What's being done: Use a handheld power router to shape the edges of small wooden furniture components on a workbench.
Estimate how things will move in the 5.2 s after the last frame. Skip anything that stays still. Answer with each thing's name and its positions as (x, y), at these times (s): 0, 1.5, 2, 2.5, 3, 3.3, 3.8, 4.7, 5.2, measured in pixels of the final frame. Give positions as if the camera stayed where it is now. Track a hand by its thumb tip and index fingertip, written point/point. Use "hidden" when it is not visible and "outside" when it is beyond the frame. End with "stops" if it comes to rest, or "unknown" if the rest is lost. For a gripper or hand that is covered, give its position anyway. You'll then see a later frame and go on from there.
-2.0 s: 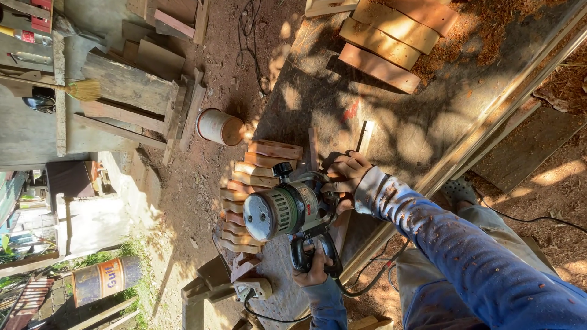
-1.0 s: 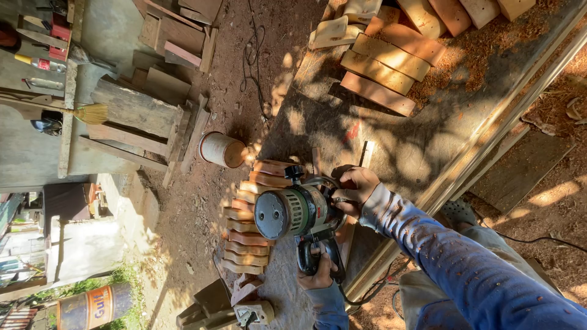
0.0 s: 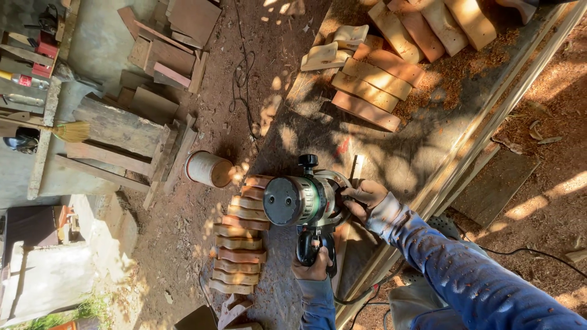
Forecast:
green and silver power router: (303, 201) (307, 191) (308, 193) (305, 193) (301, 196) (300, 201) (296, 205) (287, 221) (286, 226)
reddish-brown curved wooden piece: hidden hidden hidden hidden hidden (357, 204) (352, 199) (339, 199) (337, 200)
left hand: (321, 250)/(316, 242) (320, 243)/(316, 235) (321, 244)/(316, 234) (319, 245)/(309, 230) (319, 247)/(313, 239) (317, 251)/(312, 242) (315, 255)/(310, 247) (313, 267)/(306, 260) (312, 272)/(304, 265)
right hand: (345, 197)/(348, 201) (354, 193)/(358, 200) (354, 194)/(359, 200) (351, 194)/(358, 202) (352, 203)/(348, 202) (350, 203)/(344, 194) (354, 203)/(340, 196) (345, 217)/(328, 201) (337, 221)/(334, 207)

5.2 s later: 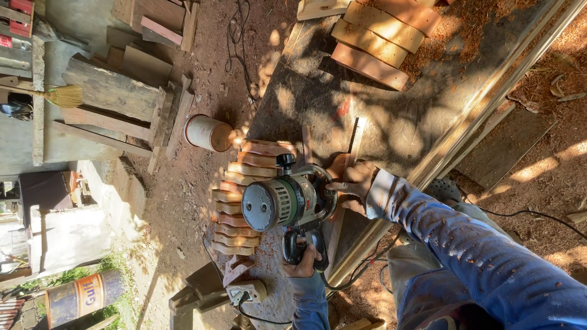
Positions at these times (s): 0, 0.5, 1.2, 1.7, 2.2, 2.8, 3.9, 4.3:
green and silver power router: (284, 202) (283, 208) (286, 211) (282, 254) (288, 248) (295, 253) (287, 226) (298, 215)
reddish-brown curved wooden piece: (338, 176) (338, 179) (335, 200) (345, 185) (323, 198) (342, 225) (326, 200) (328, 200)
left hand: (311, 247)/(303, 240) (312, 251)/(303, 244) (303, 262)/(294, 254) (296, 302)/(289, 292) (305, 293)/(294, 282) (315, 298)/(305, 285) (320, 257)/(312, 253) (331, 253)/(320, 250)
right hand: (337, 198)/(334, 183) (343, 208)/(328, 188) (343, 205)/(340, 172) (363, 183)/(347, 153) (331, 202)/(324, 182) (348, 232)/(331, 220) (331, 209)/(322, 189) (324, 215)/(318, 189)

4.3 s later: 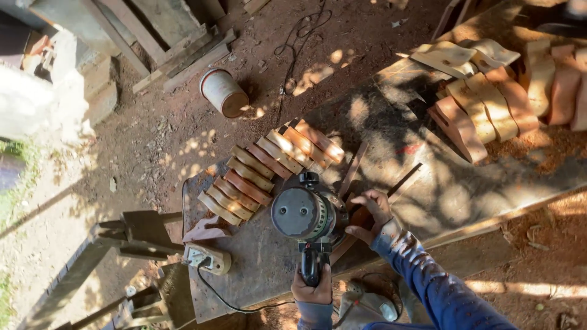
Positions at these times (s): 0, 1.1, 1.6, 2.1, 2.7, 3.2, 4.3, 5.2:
green and silver power router: (308, 215) (305, 197) (303, 198) (302, 198) (302, 199) (302, 199) (297, 214) (297, 226)
left hand: (326, 267)/(314, 259) (306, 253)/(304, 246) (308, 252)/(304, 245) (308, 253)/(304, 245) (308, 254)/(305, 245) (306, 254)/(305, 246) (309, 267)/(305, 260) (310, 281)/(306, 272)
right hand: (346, 229)/(353, 203) (358, 216)/(356, 208) (360, 216)/(356, 207) (360, 216)/(358, 206) (360, 214)/(358, 206) (358, 221)/(358, 205) (354, 233)/(352, 214) (350, 238)/(350, 228)

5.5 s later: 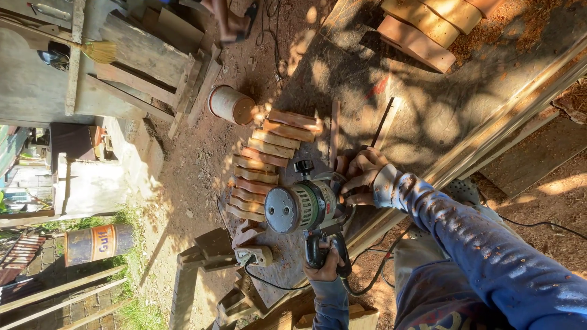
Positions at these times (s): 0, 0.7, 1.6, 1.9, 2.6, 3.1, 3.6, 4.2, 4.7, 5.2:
green and silver power router: (304, 208) (301, 219) (300, 228) (300, 229) (300, 229) (280, 234) (280, 209) (274, 210) (271, 216) (283, 221)
reddish-brown curved wooden piece: (346, 176) (339, 179) (339, 182) (340, 182) (340, 183) (342, 195) (352, 193) (343, 198) (346, 166) (329, 214)
left hand: (336, 252)/(327, 245) (339, 259)/(331, 255) (345, 263)/(336, 259) (347, 264)/(338, 259) (344, 266)/(331, 260) (289, 271)/(282, 266) (280, 239)/(273, 237) (273, 234)/(269, 223) (271, 237)/(271, 230) (283, 249)/(278, 238)
right hand: (351, 203)/(345, 191) (350, 209)/(336, 194) (350, 210)/(334, 194) (343, 201)/(338, 188) (349, 200)/(335, 192) (362, 203)/(343, 176) (379, 199)/(344, 172) (364, 200)/(338, 170) (364, 181)/(338, 139) (355, 209)/(332, 213)

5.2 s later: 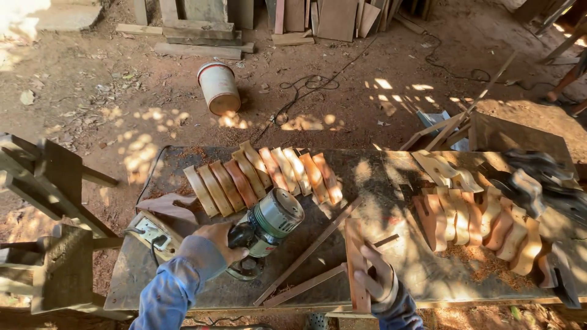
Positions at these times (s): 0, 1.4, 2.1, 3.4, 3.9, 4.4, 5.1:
green and silver power router: (263, 230) (260, 226) (259, 224) hidden (244, 226) (264, 210) (269, 225)
reddish-brown curved wooden piece: (357, 264) (358, 268) (361, 253) (338, 171) stops
pale curved wooden piece: (435, 168) (435, 168) (435, 168) (398, 162) (393, 171) (331, 238) (322, 252)
right hand: (350, 273)/(356, 265) (362, 289)/(382, 259) (355, 274)/(381, 246) (390, 166)/(410, 154) (409, 168)/(406, 158) (343, 227)/(345, 221) (329, 251)/(348, 222)

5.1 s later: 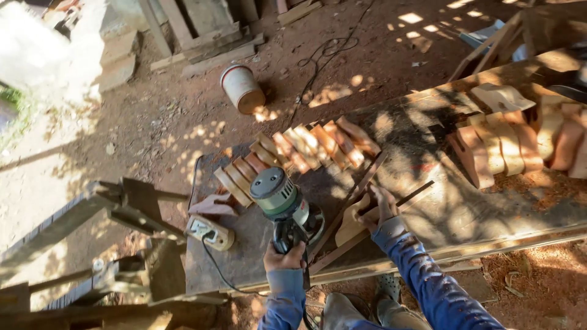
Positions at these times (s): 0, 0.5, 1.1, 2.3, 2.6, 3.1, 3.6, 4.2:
green and silver power router: (284, 207) (325, 188) (324, 185) (317, 182) (319, 181) (322, 179) (320, 179) (317, 182)
pale curved wooden piece: (354, 222) (359, 226) (359, 222) (371, 227) (373, 229) (372, 229) (374, 232) (362, 227)
left hand: (300, 244)/(291, 238) (336, 234)/(326, 224) (322, 234)/(315, 229) (309, 231)/(307, 225) (311, 230)/(309, 223) (313, 228)/(311, 221) (309, 228)/(306, 220) (307, 232)/(306, 225)
right hand: (358, 219)/(372, 186) (364, 218)/(370, 192) (361, 217)/(358, 196) (364, 211)/(364, 200) (368, 209)/(367, 200) (368, 209)/(365, 200) (368, 207)/(367, 198) (358, 210)/(356, 202)

